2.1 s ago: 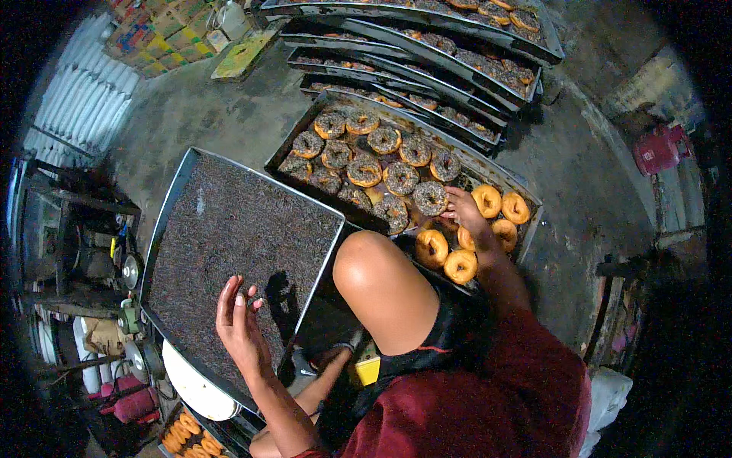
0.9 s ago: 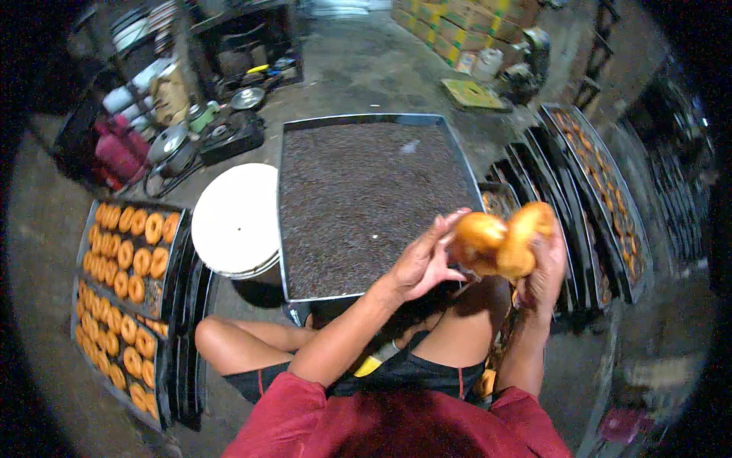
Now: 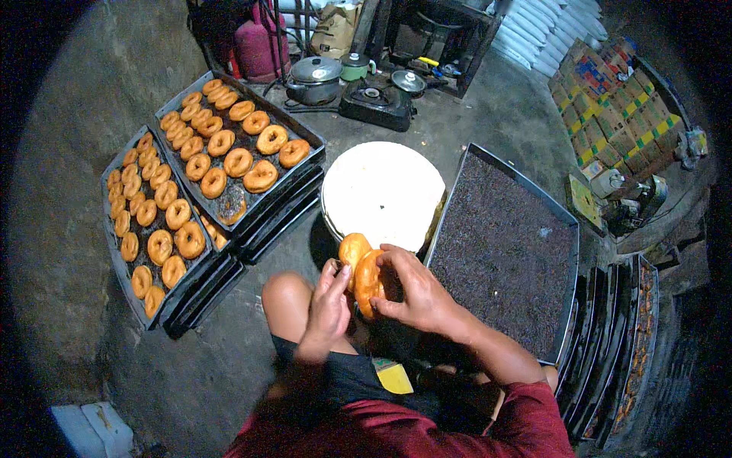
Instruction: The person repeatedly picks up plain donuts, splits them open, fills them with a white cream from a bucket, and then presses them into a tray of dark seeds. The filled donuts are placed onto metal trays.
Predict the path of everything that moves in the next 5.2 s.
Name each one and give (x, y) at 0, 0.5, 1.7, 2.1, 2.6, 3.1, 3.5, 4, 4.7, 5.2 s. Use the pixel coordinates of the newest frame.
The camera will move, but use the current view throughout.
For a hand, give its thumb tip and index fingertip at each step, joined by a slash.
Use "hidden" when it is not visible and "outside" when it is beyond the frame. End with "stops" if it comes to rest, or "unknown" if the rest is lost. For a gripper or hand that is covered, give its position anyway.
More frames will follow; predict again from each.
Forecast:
ring donut: (369, 283) (382, 184) (436, 162) (492, 217) (505, 259) (544, 306) (547, 306) (568, 309) (595, 334) (488, 402)
ring donut: (353, 256) (323, 246) (370, 179) (401, 193) (457, 238) (484, 281) (506, 295) (499, 282) (508, 319) (503, 309)
left hand: (343, 264)/(351, 256) (322, 259)/(312, 217) (373, 195)/(377, 170) (395, 183)/(403, 169) (473, 252)/(478, 215) (492, 300)/(512, 276) (520, 312)/(529, 284) (507, 304)/(528, 282) (509, 328)/(520, 325) (501, 322)/(512, 324)
right hand: (372, 302)/(380, 254) (378, 204)/(382, 173) (456, 162)/(439, 158) (492, 230)/(494, 213) (493, 285)/(505, 271) (532, 312)/(541, 308) (541, 315)/(539, 308) (563, 317)/(562, 306) (584, 338)/(584, 334) (498, 399)/(491, 398)

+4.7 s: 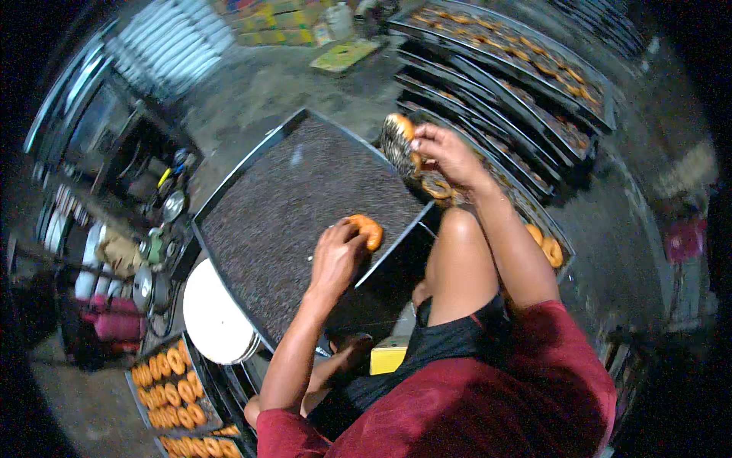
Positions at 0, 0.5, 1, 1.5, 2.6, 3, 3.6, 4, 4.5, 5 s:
ring donut: (400, 144) (478, 259) (477, 248) stops
ring donut: (364, 234) (350, 238) (335, 198) (473, 188) (503, 249) stops
ring donut: hidden (500, 281) (500, 281) (500, 281) (515, 281) (361, 230) (205, 322) (215, 312) (235, 279) (231, 294)
ring donut: hidden hidden (531, 282) hidden hidden (352, 233) (200, 367) (197, 372) (204, 342) (233, 322)
left hand: (359, 249)/(362, 235) (347, 258)/(357, 244) (320, 200)/(324, 194) (381, 177)/(374, 161) (320, 247)/(321, 232) (305, 237)/(337, 200) (193, 370)/(200, 345) (194, 372)/(192, 361) (205, 335)/(199, 325) (226, 326)/(219, 298)
right hand: (414, 150)/(411, 148) (484, 242)/(480, 248) (473, 196)/(468, 191) (495, 194)/(489, 183) (514, 288)/(524, 275) (410, 204)/(399, 166) (222, 331)/(198, 318) (223, 313)/(209, 303) (233, 275)/(223, 259) (246, 317)/(222, 293)

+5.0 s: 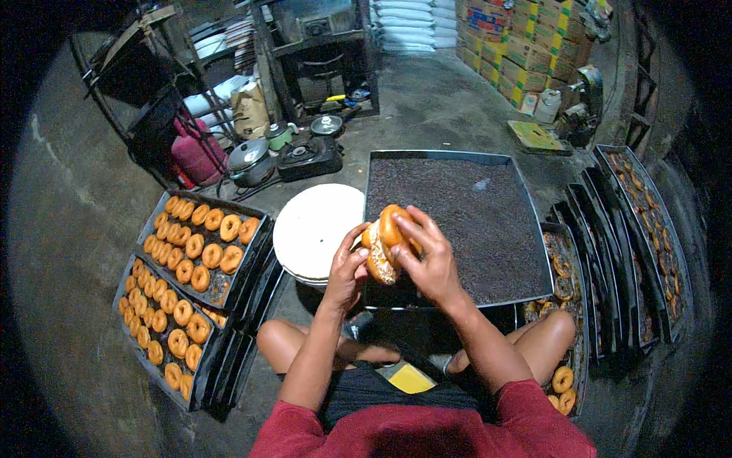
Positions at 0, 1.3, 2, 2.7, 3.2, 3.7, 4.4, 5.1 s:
ring donut: (397, 231) (588, 257) (505, 406) (521, 383) stops
ring donut: (376, 252) (438, 267) (455, 227) (583, 289) (529, 412) (510, 416) stops
ring donut: (550, 405) (550, 405) (550, 405) (550, 405) (550, 405) (556, 404) (557, 291) (340, 245)
ring donut: (567, 400) (567, 400) (567, 400) (567, 400) (567, 400) (567, 400) (542, 282) (327, 257)
left hand: (361, 249)/(365, 224) (424, 283)/(433, 273) (437, 218)/(439, 214) (577, 270)/(580, 274) (513, 251)/(512, 242) (482, 253)/(486, 244) (509, 258)/(530, 264) (305, 248)/(320, 232)
right hand: (391, 258)/(392, 224) (591, 273)/(592, 264) (520, 402)/(518, 406) (586, 309)/(583, 294) (537, 412)/(538, 405) (542, 404)/(564, 405) (546, 308)/(566, 271) (338, 248)/(337, 219)

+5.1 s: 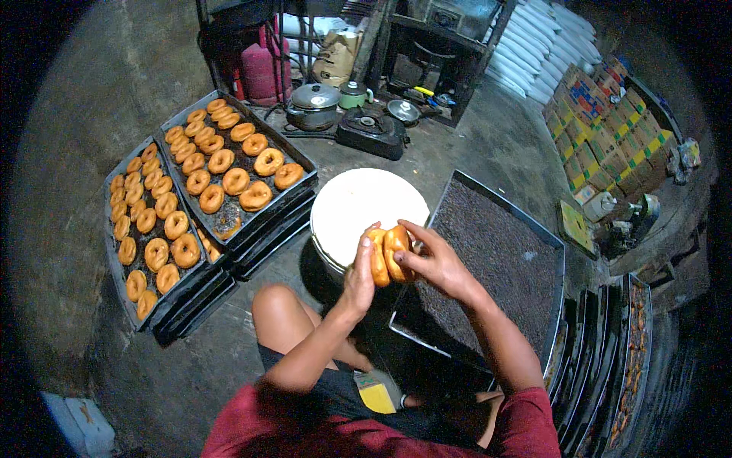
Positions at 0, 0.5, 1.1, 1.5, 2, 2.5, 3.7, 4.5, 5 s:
ring donut: (398, 253) (385, 187) (450, 208) (480, 262) (507, 293) (518, 284) outside stops
ring donut: (376, 256) (333, 209) (390, 199) (437, 265) (458, 279) (476, 267) (462, 259) (533, 402) (496, 440)
ring donut: (497, 453) (497, 453) (497, 453) (497, 453) (497, 453) (497, 453) (497, 453) (497, 453) (479, 449)
left hand: (362, 238)/(380, 226) (337, 207)/(325, 183) (380, 188)/(391, 176) (437, 254)/(448, 235) (454, 263)/(466, 265) (483, 277)/(479, 264) (463, 269)/(467, 260) (561, 339)/(559, 332) (512, 311)/(512, 303)
right hand: (398, 257)/(404, 223) (384, 188)/(387, 172) (452, 216)/(460, 185) (463, 282)/(481, 247) (498, 304)/(510, 282) (515, 282)/(516, 278) outside (541, 419)/(543, 411) (490, 453)/(488, 453)

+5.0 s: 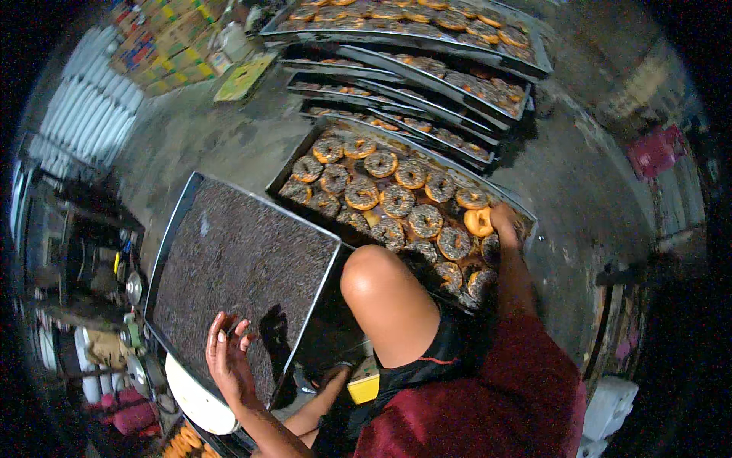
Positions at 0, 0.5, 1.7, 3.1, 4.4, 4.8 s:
ring donut: (479, 221) (512, 171) (183, 386) (204, 349) (214, 382) (237, 298)
ring donut: hidden hidden outside (181, 390) (210, 373) (221, 367)
left hand: (219, 332)/(221, 312) (185, 436)/(183, 430) outside (176, 407)/(166, 389) (212, 402)/(189, 369) (226, 383)/(199, 374)
right hand: (487, 207)/(488, 207) (521, 162)/(511, 160) (179, 394)/(170, 384) (201, 356)/(181, 326) (228, 397)/(195, 384) (230, 295)/(226, 289)

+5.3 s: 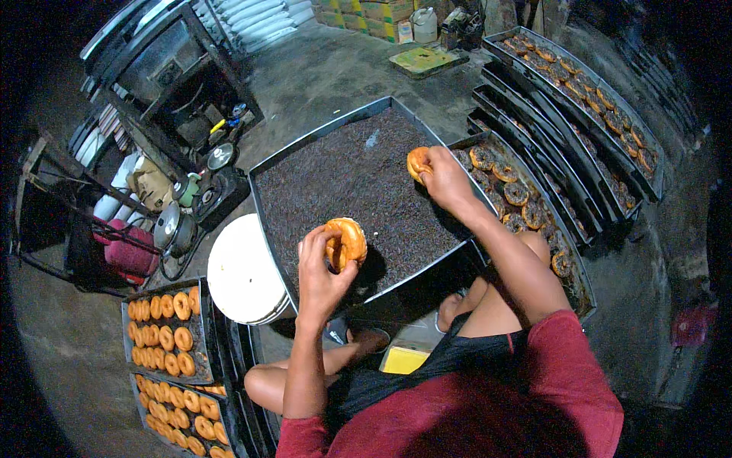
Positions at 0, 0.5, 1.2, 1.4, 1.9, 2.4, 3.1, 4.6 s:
ring donut: (420, 165) (453, 149) (572, 296) (572, 293) hidden hidden hidden hidden
ring donut: (345, 244) (396, 192) (408, 184) (408, 185) (413, 176) (242, 243) (200, 335) (481, 159)
metal tray of donuts: (167, 333) (167, 333) (167, 333) (167, 333) (167, 333) (167, 333) (167, 333) (407, 186)
left hand: (347, 261)/(335, 237) (396, 207)/(389, 184) (397, 201)/(401, 188) (397, 202)/(401, 187) (398, 185)/(399, 171) (229, 267)/(225, 255) (193, 335)/(188, 335) (215, 362)/(172, 342)
right hand: (425, 172)/(428, 163) (465, 142)/(464, 144) (586, 284)/(578, 286) (589, 289)/(584, 292) (604, 268)/(603, 269) (552, 153)/(548, 147) (344, 289)/(332, 287) (538, 179)/(536, 182)

